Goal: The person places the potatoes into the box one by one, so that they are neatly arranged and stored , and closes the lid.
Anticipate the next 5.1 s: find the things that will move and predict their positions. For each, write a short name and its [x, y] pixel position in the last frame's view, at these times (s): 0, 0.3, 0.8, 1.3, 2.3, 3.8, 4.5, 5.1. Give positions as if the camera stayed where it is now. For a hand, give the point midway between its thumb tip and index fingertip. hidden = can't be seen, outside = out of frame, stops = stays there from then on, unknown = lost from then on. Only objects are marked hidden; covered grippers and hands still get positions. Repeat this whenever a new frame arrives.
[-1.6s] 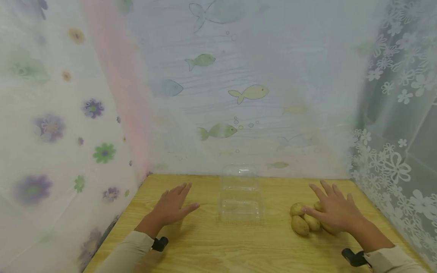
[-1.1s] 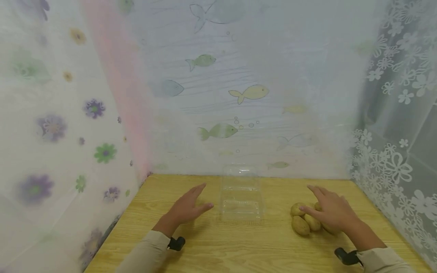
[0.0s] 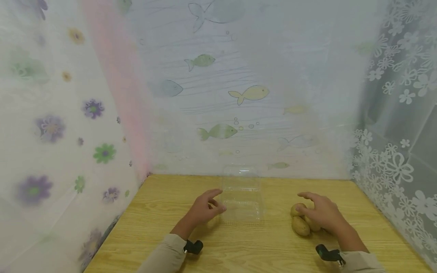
clear plastic clamshell box: [242, 197] [242, 199] [242, 201] [242, 204] stops
small round potato: [298, 211] [298, 211] [298, 210] [298, 210] [293, 206] [268, 197] [257, 197] [246, 201]
left hand: [223, 198] [222, 202] [222, 205] [222, 209] [223, 211] stops
right hand: [293, 200] [293, 202] [294, 204] [293, 206] [289, 202] [266, 196] [255, 196] [245, 202]

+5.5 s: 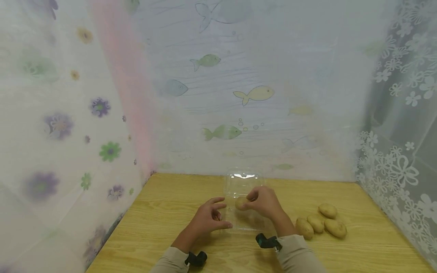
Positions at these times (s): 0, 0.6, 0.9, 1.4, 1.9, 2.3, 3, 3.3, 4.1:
small round potato: [242, 204] [238, 207] [236, 208] [235, 209] stops
right hand: [242, 204] [237, 207] [236, 208] [235, 208] [235, 207] [235, 207] [235, 205] [238, 203] [258, 202]

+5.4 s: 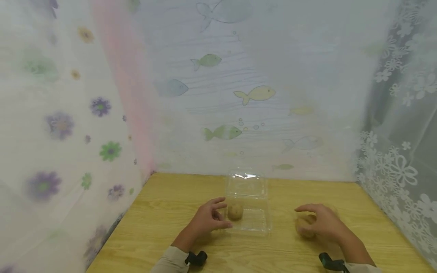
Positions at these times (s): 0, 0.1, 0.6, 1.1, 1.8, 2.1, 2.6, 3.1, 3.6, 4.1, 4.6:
oval potato: [303, 227] [303, 227] [304, 228] [302, 226] [296, 218] [290, 216] [283, 212] [278, 208] [273, 206] [267, 205] [263, 206]
right hand: [293, 219] [294, 222] [296, 228] [295, 226] [288, 218] [283, 216] [276, 211] [271, 208] [266, 206] [261, 205] [255, 206]

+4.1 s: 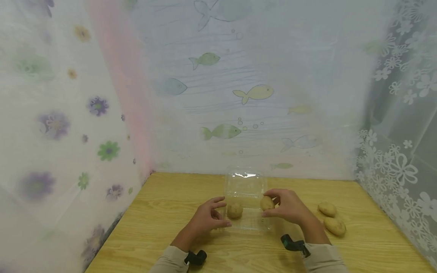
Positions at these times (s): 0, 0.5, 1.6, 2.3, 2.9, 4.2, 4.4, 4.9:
oval potato: [267, 204] [263, 205] [255, 208] [251, 210] stops
right hand: [260, 205] [255, 206] [250, 208] stops

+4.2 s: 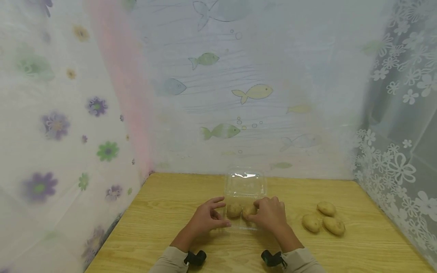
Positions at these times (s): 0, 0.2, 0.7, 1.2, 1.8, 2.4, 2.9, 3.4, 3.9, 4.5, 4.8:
right hand: [247, 213] [247, 213] [247, 210] [248, 209] [263, 199] [287, 197] [304, 197] [314, 200] [316, 204] [320, 204] [321, 204]

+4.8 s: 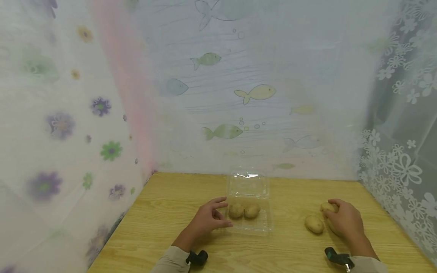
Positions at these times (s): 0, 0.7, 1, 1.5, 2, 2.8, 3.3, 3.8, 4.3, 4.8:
small oblong potato: [328, 209] [328, 206] [327, 205] [320, 200] [311, 197] [294, 195] [282, 195] [270, 198] [259, 201] [250, 206]
right hand: [324, 205] [323, 203] [322, 202] [314, 198] [306, 195] [289, 194] [278, 194] [267, 196] [256, 201] [247, 208]

